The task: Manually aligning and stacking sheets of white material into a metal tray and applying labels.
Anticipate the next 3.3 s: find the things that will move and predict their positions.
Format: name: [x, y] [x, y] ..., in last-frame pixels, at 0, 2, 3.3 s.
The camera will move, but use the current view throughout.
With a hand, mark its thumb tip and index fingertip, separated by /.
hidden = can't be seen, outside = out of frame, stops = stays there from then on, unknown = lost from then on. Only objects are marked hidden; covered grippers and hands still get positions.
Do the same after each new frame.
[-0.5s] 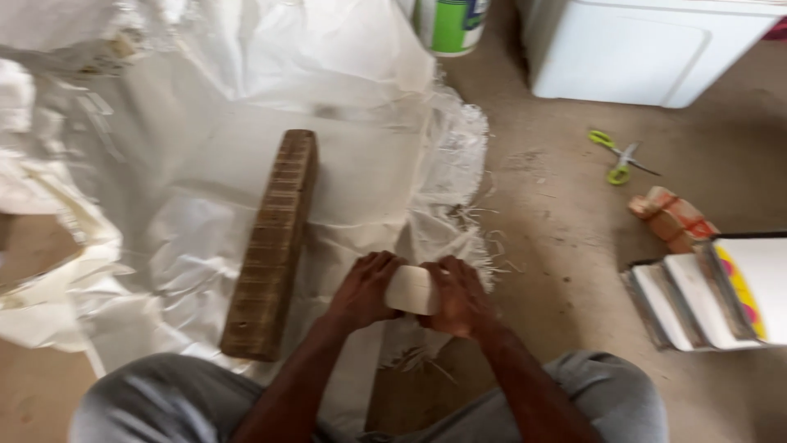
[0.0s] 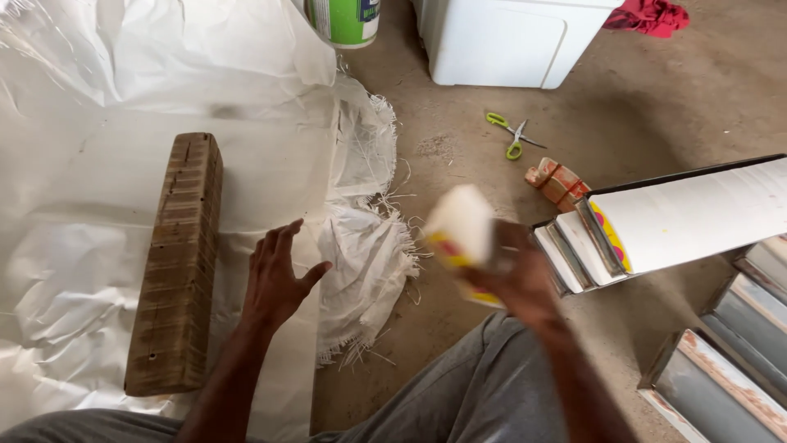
long brown wooden block: [177, 262] [165, 254] [422, 206]
left hand: [331, 271]/[297, 223] [206, 282]/[137, 274] [348, 222]/[326, 209]
right hand: [461, 273]/[484, 230] [398, 305]/[410, 275] [417, 230]/[433, 227]

